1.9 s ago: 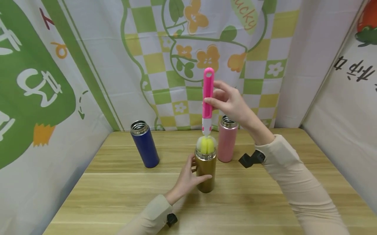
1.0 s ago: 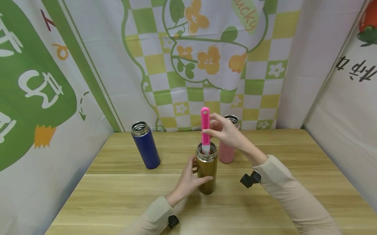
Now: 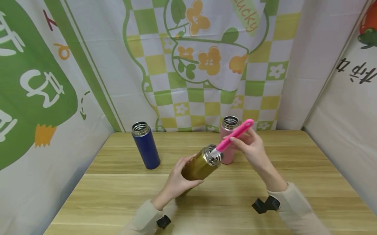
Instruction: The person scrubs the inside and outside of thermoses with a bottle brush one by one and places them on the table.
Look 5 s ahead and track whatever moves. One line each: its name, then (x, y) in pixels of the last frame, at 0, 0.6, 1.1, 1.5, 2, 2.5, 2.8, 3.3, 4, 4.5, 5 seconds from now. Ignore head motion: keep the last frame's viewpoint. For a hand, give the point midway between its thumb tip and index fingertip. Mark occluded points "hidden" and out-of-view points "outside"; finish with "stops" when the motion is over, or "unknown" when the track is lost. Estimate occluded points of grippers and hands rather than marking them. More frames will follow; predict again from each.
gold thermos: (199, 168) (196, 173) (193, 177) (192, 177) (191, 179) (192, 177) (195, 178) (197, 176) (194, 177) (191, 177) (190, 178)
pink-handled yellow sponge bottle brush: (216, 151) (225, 158) (240, 156) (247, 156) (247, 157) (242, 158) (229, 162) (223, 163) (238, 158) (243, 157) (248, 156)
left hand: (194, 167) (191, 174) (190, 177) (189, 177) (189, 180) (190, 179) (193, 178) (194, 177) (191, 177) stops
right hand: (226, 135) (242, 144) (258, 142) (265, 142) (266, 143) (259, 145) (249, 151) (238, 152) (256, 145) (262, 144) (267, 143)

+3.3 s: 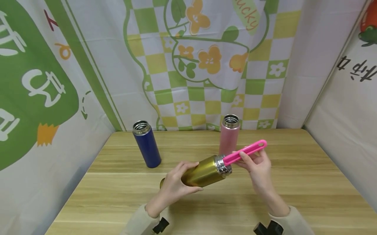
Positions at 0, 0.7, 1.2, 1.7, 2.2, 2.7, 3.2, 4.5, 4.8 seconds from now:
gold thermos: (198, 174) (194, 175) (192, 175) (191, 176) (190, 177) (189, 177) (193, 176) (190, 178) (189, 179)
pink-handled yellow sponge bottle brush: (224, 162) (238, 156) (244, 155) (248, 154) (243, 155) (236, 158) (221, 164) (236, 158) (240, 157)
left hand: (195, 176) (192, 176) (190, 176) (189, 177) (189, 177) (188, 177) (191, 176) (187, 179) (187, 180)
right hand: (239, 151) (256, 143) (263, 142) (267, 141) (260, 142) (253, 145) (236, 154) (253, 145) (259, 143)

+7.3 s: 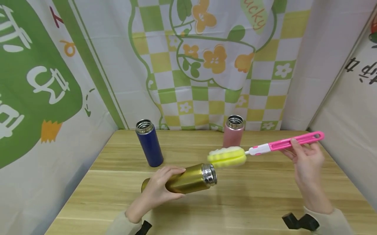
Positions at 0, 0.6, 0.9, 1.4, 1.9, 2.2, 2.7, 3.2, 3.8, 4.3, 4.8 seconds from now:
gold thermos: (181, 181) (183, 182) (184, 182) (183, 177) (179, 171) (179, 171) (182, 174) (184, 176) (186, 176) (191, 176) (195, 175)
pink-handled yellow sponge bottle brush: (266, 148) (264, 147) (266, 148) (267, 151) (267, 156) (267, 155) (270, 154) (275, 151) (274, 149) (269, 145) (259, 139)
left hand: (180, 181) (183, 182) (184, 183) (183, 178) (178, 171) (177, 171) (179, 175) (178, 172) (179, 167) (181, 162) (182, 157)
right hand: (286, 138) (285, 138) (287, 139) (289, 140) (288, 142) (287, 142) (289, 142) (296, 142) (295, 142) (290, 139) (279, 132)

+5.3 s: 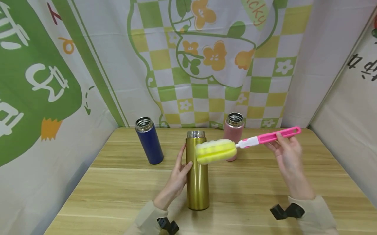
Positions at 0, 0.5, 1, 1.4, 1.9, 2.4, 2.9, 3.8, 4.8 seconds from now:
gold thermos: (197, 171) (194, 163) (191, 160) (196, 167) (196, 175) (196, 179) (195, 179) (194, 178) (198, 178)
pink-handled yellow sponge bottle brush: (252, 142) (247, 157) (245, 164) (243, 161) (247, 147) (249, 143) (255, 139) stops
left hand: (182, 151) (179, 145) (177, 143) (182, 149) (183, 155) (185, 159) stops
right hand: (270, 132) (263, 142) (258, 147) (257, 143) (263, 133) (266, 131) (273, 131) stops

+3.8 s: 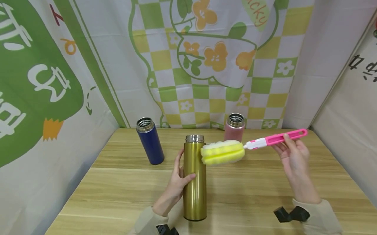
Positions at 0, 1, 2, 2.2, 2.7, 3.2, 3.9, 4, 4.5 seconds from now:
gold thermos: (195, 178) (198, 178) (193, 168) (192, 167) (196, 173) (196, 179) stops
pink-handled yellow sponge bottle brush: (259, 143) (257, 142) (248, 165) (247, 169) (247, 164) (254, 148) (255, 142) (256, 142) (262, 143)
left hand: (184, 159) (184, 160) (178, 152) (177, 151) (182, 155) (184, 160) (188, 163) (188, 163) (184, 162)
right hand: (277, 134) (275, 134) (260, 148) (258, 150) (259, 145) (271, 135) (273, 133) (273, 133) (280, 136)

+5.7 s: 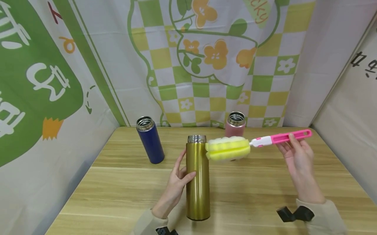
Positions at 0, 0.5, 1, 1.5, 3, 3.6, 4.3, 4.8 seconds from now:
gold thermos: (197, 178) (199, 176) (197, 170) (194, 166) (198, 177) (195, 173) (197, 177) (196, 173)
pink-handled yellow sponge bottle brush: (264, 141) (256, 141) (252, 152) (249, 163) (252, 130) (257, 135) (257, 129) (254, 136)
left hand: (185, 159) (185, 159) (181, 155) (179, 152) (188, 161) (180, 155) (186, 160) (183, 157)
right hand: (282, 134) (274, 133) unknown

